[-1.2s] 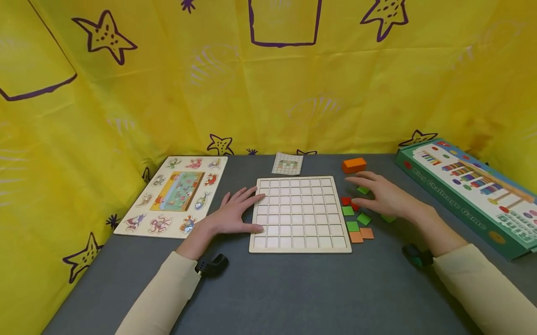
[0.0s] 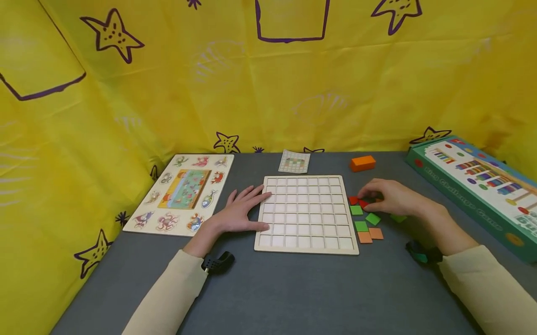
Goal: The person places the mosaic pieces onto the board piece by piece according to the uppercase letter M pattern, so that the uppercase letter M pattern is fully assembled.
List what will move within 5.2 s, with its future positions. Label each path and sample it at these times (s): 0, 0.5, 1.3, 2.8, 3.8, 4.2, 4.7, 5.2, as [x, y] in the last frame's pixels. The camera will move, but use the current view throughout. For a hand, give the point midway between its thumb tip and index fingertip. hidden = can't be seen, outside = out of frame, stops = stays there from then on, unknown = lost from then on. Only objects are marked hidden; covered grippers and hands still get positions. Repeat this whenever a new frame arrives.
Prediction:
red quarter-circle tile: [363, 203] [366, 204] [368, 201] [313, 187] [281, 196] stops
right hand: [360, 206] [362, 207] [363, 206] [312, 185] [279, 194] [278, 196] [276, 200] [285, 195]

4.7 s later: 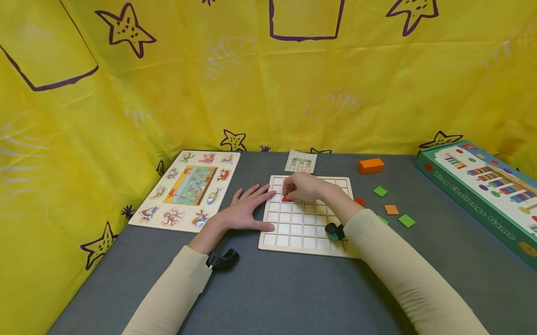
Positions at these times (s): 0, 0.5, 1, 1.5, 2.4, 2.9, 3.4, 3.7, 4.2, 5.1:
green square tile: [363, 213] [363, 213] [363, 213] [363, 213] [363, 213] [362, 214] [365, 212] [361, 206] [339, 197] [306, 196]
right hand: [282, 199] [292, 194] [315, 191] [337, 190] [360, 212] [358, 216] [360, 213] [357, 206] [335, 196] [302, 194]

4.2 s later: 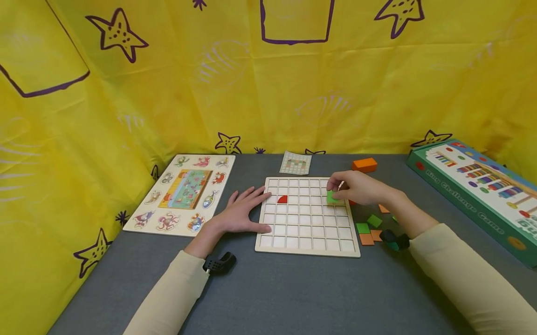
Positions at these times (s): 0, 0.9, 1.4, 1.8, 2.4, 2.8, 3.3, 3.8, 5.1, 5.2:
green square tile: [333, 197] [301, 197] [293, 197] stops
orange square tile: [383, 208] [383, 208] [383, 208] [383, 208] [383, 208] [383, 208] [383, 208] [385, 207] [342, 196] [336, 195]
right hand: [329, 196] [297, 195] [290, 195] [291, 196] [314, 184] [338, 185] [364, 194] [378, 207] [337, 194] [331, 193]

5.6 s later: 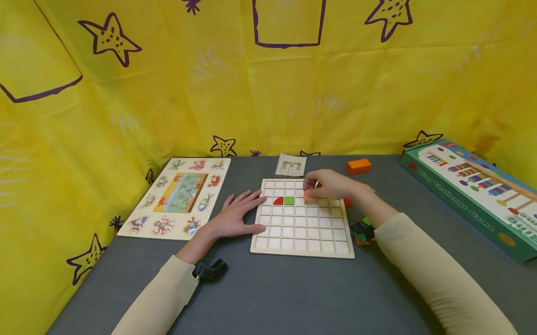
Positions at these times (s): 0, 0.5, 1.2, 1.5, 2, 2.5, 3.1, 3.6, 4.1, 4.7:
green square tile: [367, 221] [367, 221] [367, 221] [367, 221] [367, 221] [367, 221] [368, 222] [368, 221] [370, 221] [349, 209]
right hand: [305, 195] [295, 198] [309, 192] [325, 191] [341, 195] [350, 202] [361, 220] [364, 224] [365, 222] [346, 207]

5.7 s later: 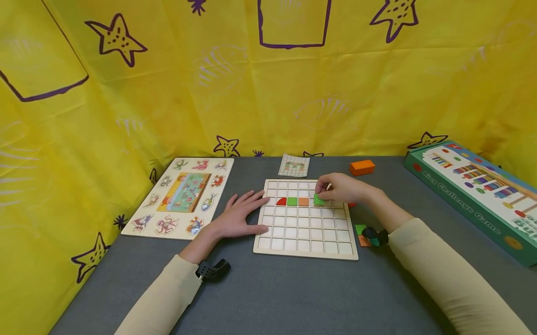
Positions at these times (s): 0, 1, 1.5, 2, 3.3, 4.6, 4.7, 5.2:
right hand: [317, 197] [314, 197] [328, 193] [334, 197] [335, 204] [360, 229] [360, 227] [355, 210]

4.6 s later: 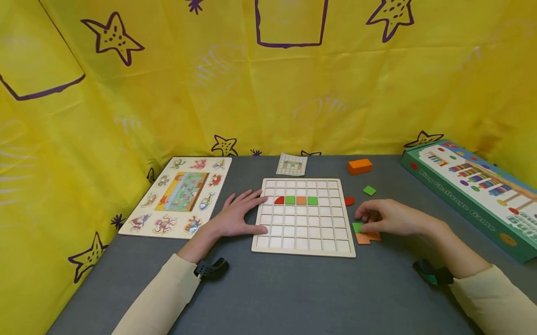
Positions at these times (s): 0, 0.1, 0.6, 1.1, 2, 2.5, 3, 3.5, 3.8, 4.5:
red quarter-circle tile: [350, 201] [350, 201] [350, 201] [349, 201] [352, 202] [345, 198] [330, 198] [323, 201] stops
right hand: [357, 227] [357, 225] [352, 208] [346, 205] [347, 207] [341, 201] [326, 198] [319, 198] [323, 198] [345, 228]

